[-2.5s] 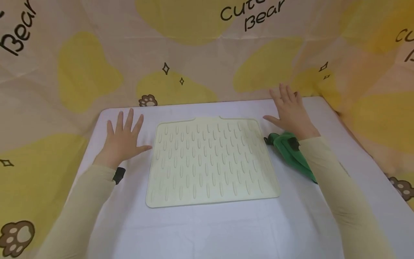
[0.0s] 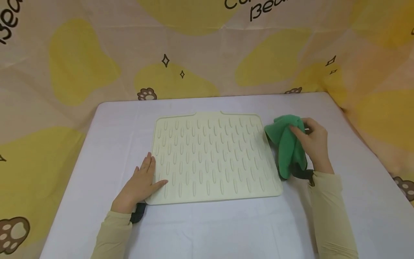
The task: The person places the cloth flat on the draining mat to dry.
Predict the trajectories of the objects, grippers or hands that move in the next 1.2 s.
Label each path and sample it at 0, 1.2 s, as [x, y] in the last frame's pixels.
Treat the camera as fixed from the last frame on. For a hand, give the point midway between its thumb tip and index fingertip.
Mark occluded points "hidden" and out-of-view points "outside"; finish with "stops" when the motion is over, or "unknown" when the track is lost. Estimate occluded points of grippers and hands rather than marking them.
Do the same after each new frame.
green cloth with black trim: [289, 142] [240, 130]
right hand: [292, 125] [243, 109]

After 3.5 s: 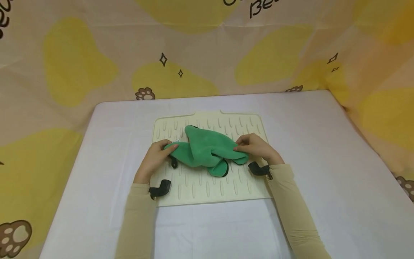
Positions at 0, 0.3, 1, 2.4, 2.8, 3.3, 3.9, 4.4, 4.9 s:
left hand: [174, 147] [169, 142] [170, 146] [161, 140] [160, 137] [166, 141] [154, 135] [156, 126] [164, 135]
right hand: [233, 148] [241, 145] [248, 142] [251, 152] [239, 140] [232, 140] [243, 139] [243, 134] [247, 132]

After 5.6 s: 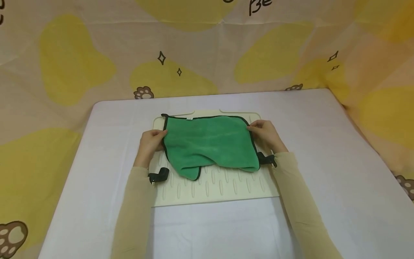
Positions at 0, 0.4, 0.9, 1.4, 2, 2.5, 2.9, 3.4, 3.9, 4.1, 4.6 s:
green cloth with black trim: [209, 144] [209, 145] [208, 145] [208, 144] [209, 146] [209, 150] [209, 155] [209, 156] [210, 157] [210, 157] [209, 153]
left hand: [164, 133] [162, 145] [169, 165] [164, 166] [168, 173] [164, 176] [157, 181] [159, 178] [166, 144] [165, 138] [161, 133]
right hand: [246, 128] [248, 146] [252, 165] [253, 160] [253, 166] [255, 166] [255, 173] [258, 168] [248, 136] [244, 130] [245, 122]

